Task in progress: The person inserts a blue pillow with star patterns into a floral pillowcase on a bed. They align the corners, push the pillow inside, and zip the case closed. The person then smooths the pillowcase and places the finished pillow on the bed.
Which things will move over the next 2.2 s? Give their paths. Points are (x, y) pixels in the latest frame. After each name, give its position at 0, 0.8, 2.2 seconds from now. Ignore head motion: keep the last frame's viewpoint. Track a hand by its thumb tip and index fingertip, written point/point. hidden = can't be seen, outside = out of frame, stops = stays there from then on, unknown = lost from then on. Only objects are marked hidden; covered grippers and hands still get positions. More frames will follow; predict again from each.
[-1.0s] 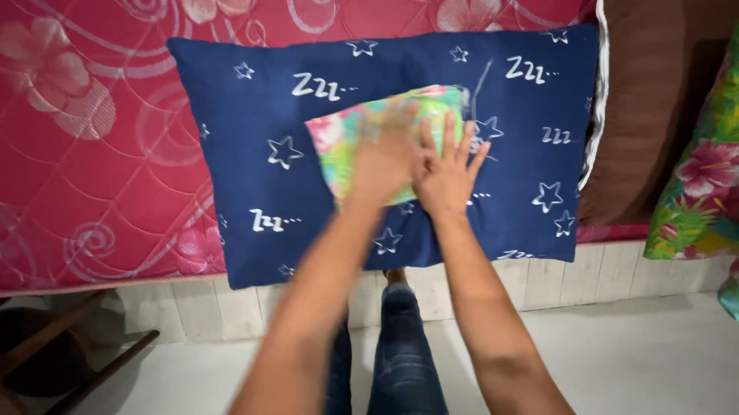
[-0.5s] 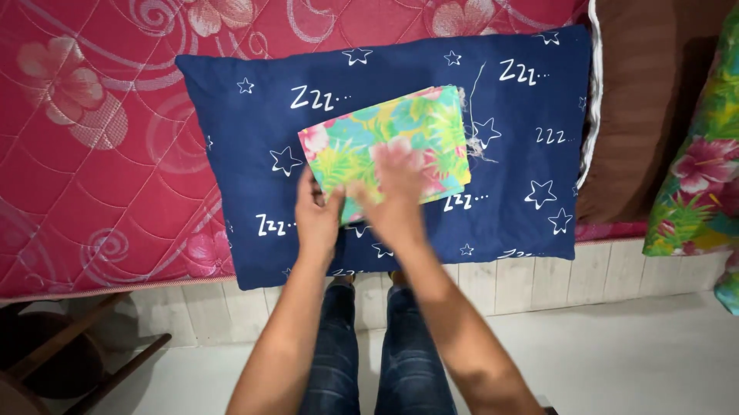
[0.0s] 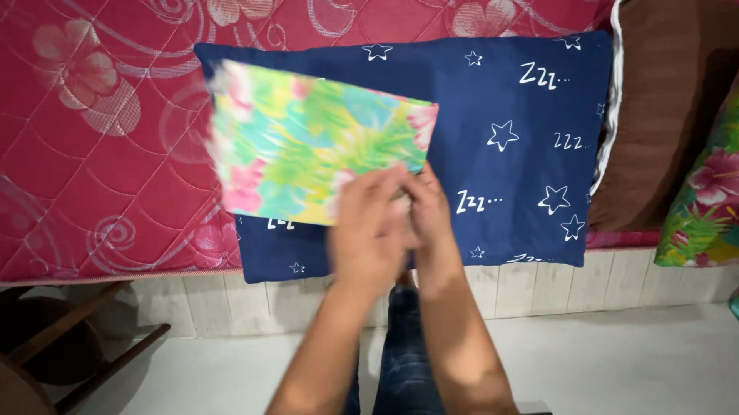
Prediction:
floral pillowcase: (321, 144) (362, 155) (350, 185)
left hand: (409, 210)/(409, 173) (360, 150)/(340, 114) (396, 208)/(414, 186)
right hand: (415, 169)/(405, 141) (419, 158)/(407, 153) (398, 179)/(385, 172)

